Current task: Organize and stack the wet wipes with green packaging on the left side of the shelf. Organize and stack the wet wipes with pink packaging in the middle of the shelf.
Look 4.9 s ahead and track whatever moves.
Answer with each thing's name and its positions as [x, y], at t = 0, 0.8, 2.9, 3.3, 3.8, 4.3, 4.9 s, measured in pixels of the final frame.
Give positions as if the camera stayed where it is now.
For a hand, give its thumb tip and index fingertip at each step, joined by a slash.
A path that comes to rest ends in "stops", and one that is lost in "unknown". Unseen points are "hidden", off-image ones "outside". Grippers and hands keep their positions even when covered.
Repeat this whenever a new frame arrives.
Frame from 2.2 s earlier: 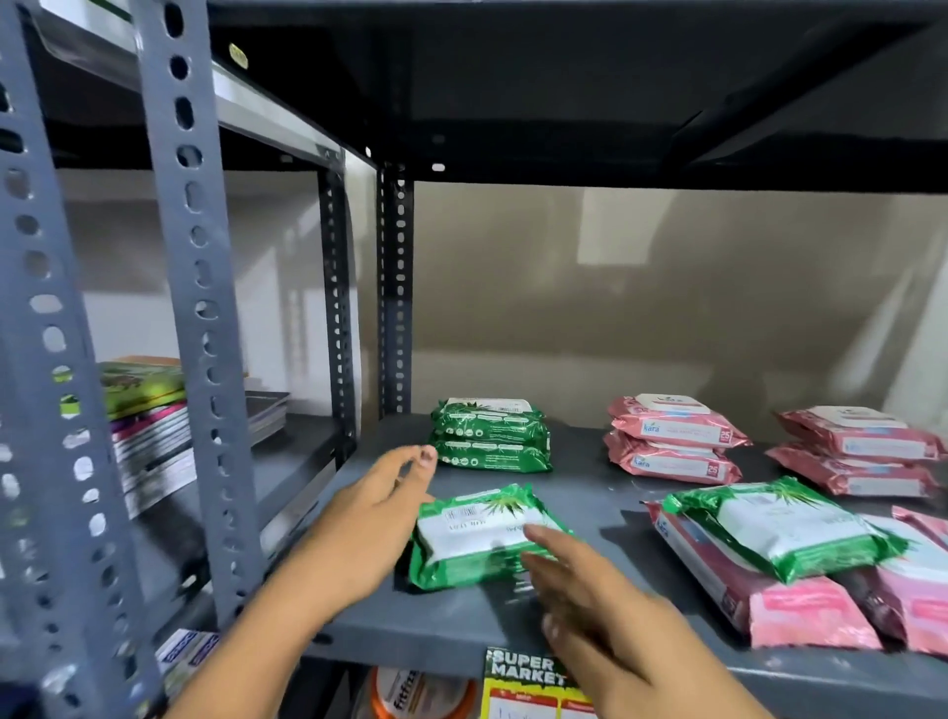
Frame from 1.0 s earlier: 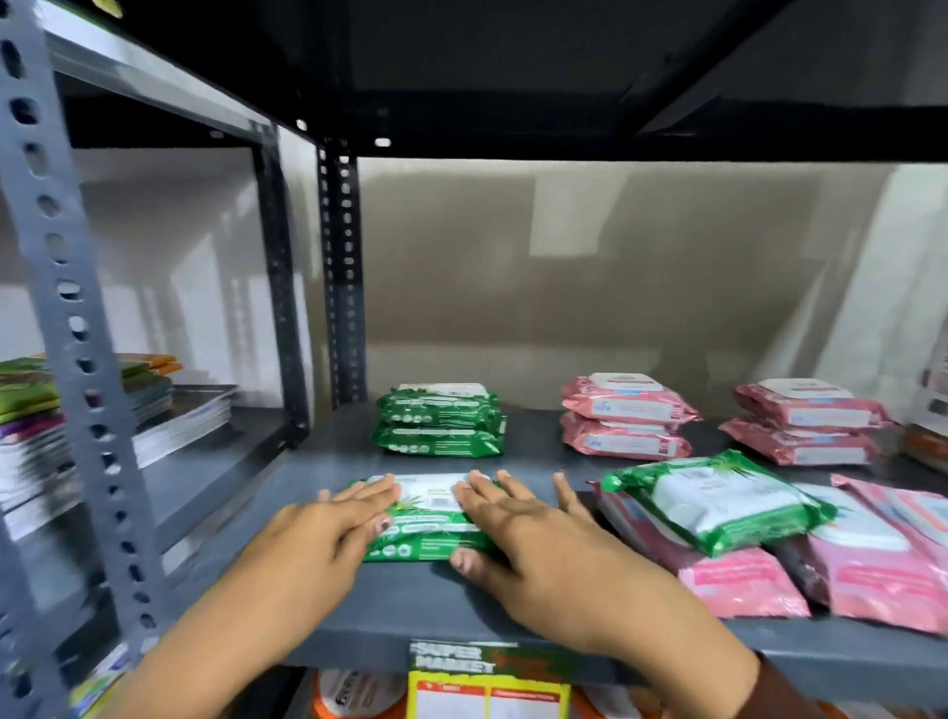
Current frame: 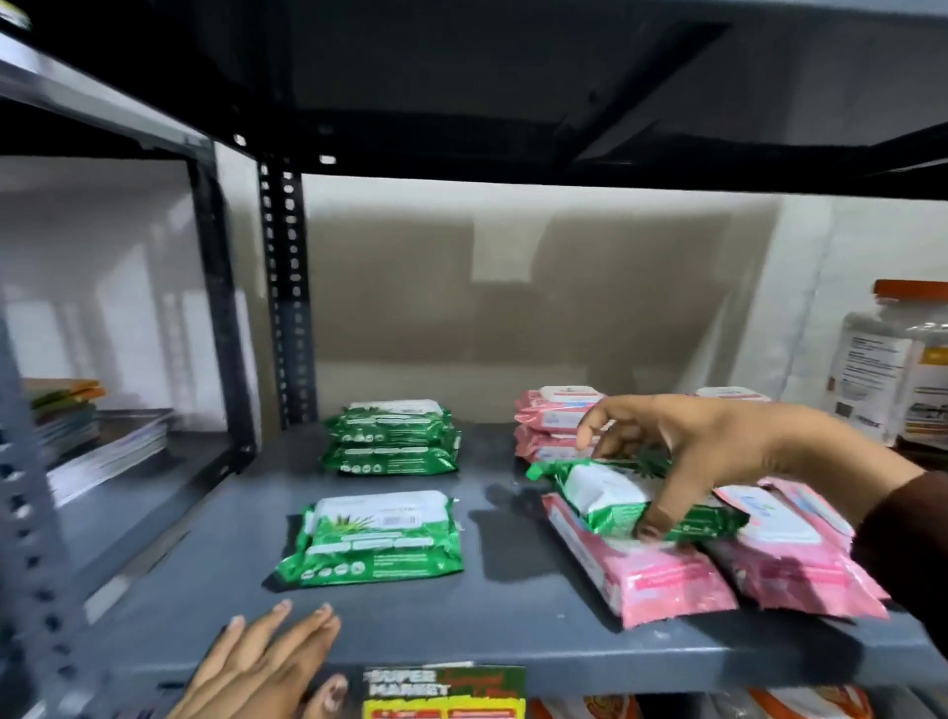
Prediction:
green wet wipes pack: [637, 498] [404, 518] [374, 502] stops
pink wet wipes pack: [637, 566] [637, 566] [623, 555] [610, 533] [623, 526] [629, 524] [638, 526]
pink wet wipes pack: [785, 549] [785, 549] [785, 549] [785, 549] [785, 549] [792, 546] [947, 515]
left hand: [335, 661]/[354, 605] [307, 687]/[344, 638] [664, 640]/[643, 590] [540, 536]/[560, 523] [558, 506]/[578, 492] [609, 510]/[589, 514] [603, 465]/[601, 491]
right hand: [653, 546]/[583, 462] [352, 498]/[408, 484] [658, 549]/[593, 486] [605, 509]/[611, 460] [676, 508]/[650, 481] [801, 560]/[739, 484] outside/[858, 454]

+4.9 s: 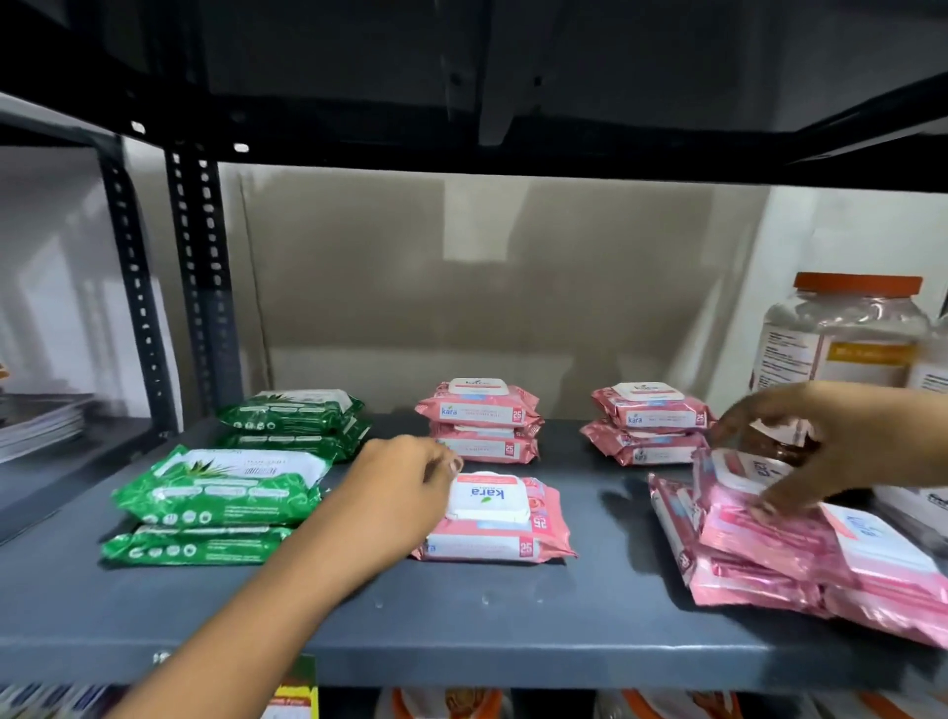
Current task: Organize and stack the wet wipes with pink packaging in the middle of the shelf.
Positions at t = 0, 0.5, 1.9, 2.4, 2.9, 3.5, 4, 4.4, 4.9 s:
pink wet wipes pack: [489, 517] [491, 533] [483, 538] stops
pink wet wipes pack: [763, 511] [760, 509] [759, 507] [586, 459] [479, 477] [488, 466] [461, 473] [463, 479] [481, 466]
left hand: [453, 455]/[456, 481] [440, 463]/[452, 454] unknown
right hand: [774, 527]/[706, 447] [479, 563]/[479, 514] [797, 509]/[707, 443] [553, 435]/[571, 430] [435, 430]/[497, 454] [610, 408]/[547, 424] [604, 432]/[542, 430] [616, 409]/[534, 441] [523, 487]/[509, 445]

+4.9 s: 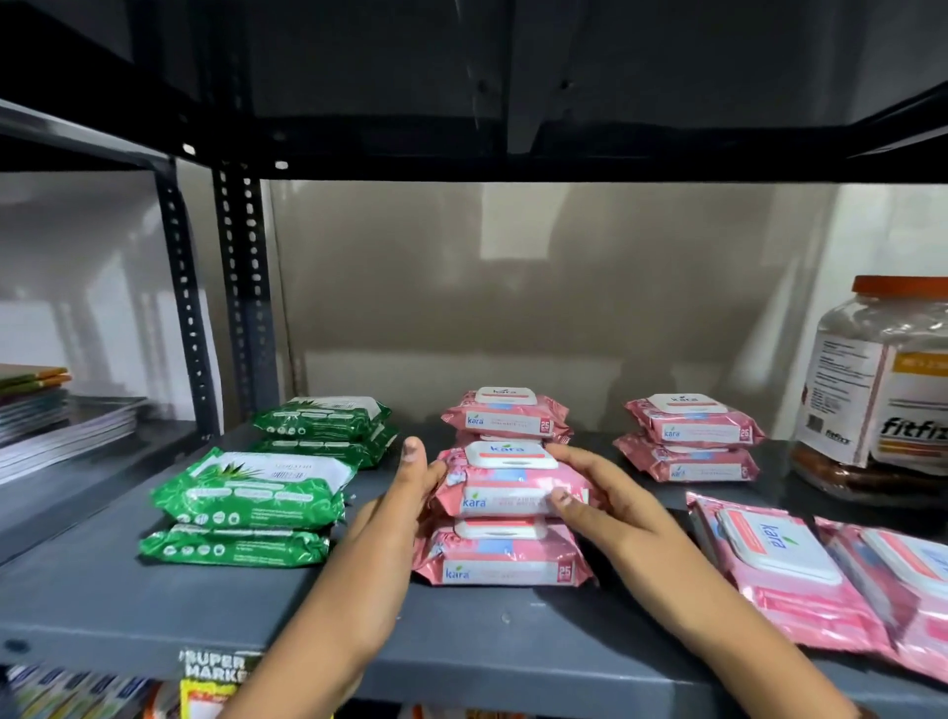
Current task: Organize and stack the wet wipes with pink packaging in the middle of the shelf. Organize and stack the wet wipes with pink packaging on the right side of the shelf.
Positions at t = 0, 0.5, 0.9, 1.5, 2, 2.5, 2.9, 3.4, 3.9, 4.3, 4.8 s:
pink wet wipes pack: [781, 571] [781, 571] [781, 571] [781, 571] [765, 561] [733, 521] [781, 509] [743, 514] [853, 556] [838, 542] [758, 522]
pink wet wipes pack: [896, 586] [896, 586] [896, 586] [896, 586] outside outside [884, 622] [868, 608] [807, 623] [798, 629] [799, 638]
left hand: [427, 449]/[482, 467] [465, 491]/[474, 450] [448, 495]/[461, 452] [602, 493]/[594, 469] [818, 575]/[749, 538] [713, 530]/[736, 492] [776, 573]/[775, 537] [852, 674]/[796, 521] [764, 688]/[735, 563] [752, 690]/[733, 569] [748, 692]/[734, 567]
right hand: [554, 503]/[540, 458] [556, 505]/[548, 476] [555, 499]/[545, 500] [913, 573]/[857, 506] outside/[902, 553] outside/[944, 579] [816, 592]/[841, 598] [736, 534]/[681, 495] [785, 507]/[822, 501] [864, 542]/[810, 478] [736, 521]/[722, 478]

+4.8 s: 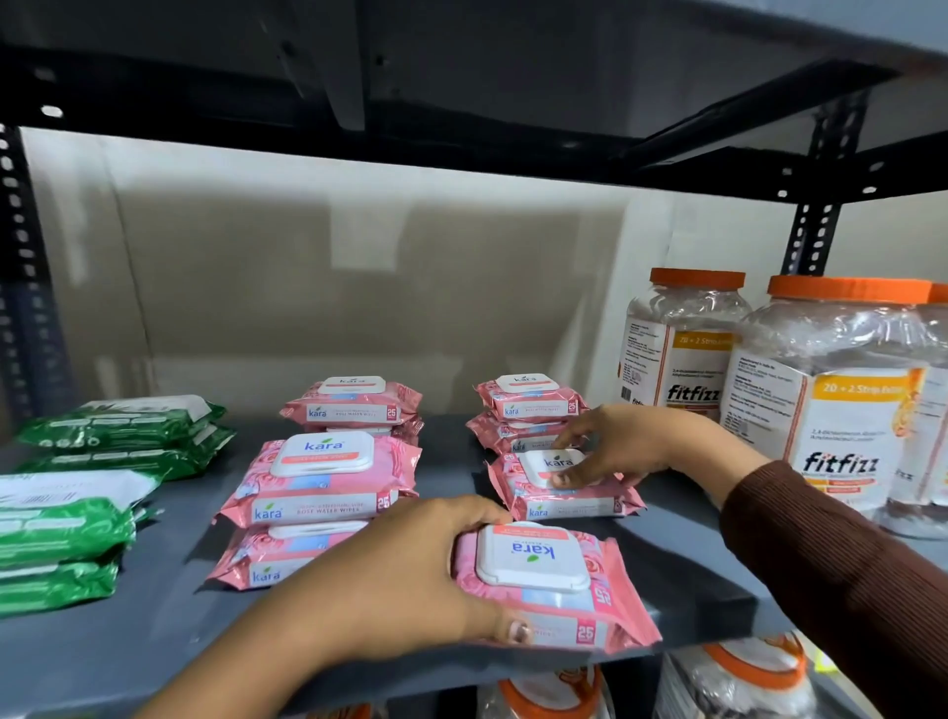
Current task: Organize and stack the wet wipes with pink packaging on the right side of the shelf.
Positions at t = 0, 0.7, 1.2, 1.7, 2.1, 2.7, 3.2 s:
pink wet wipes pack: [563, 483] [588, 526] stops
pink wet wipes pack: [545, 584] [592, 419] [591, 467] [579, 498] [582, 474] [574, 463] [575, 468]
left hand: [529, 636]/[532, 527] [596, 466]/[568, 418] [600, 516]/[570, 443] [589, 420]/[513, 512] [501, 359]/[552, 438] [532, 428]/[545, 435] [543, 451]/[564, 450]
right hand: [552, 485]/[549, 447] [655, 416]/[636, 400] [644, 465]/[619, 466] [610, 448]/[611, 473] [588, 486]/[580, 443] [615, 456]/[565, 435] [616, 448]/[577, 438]

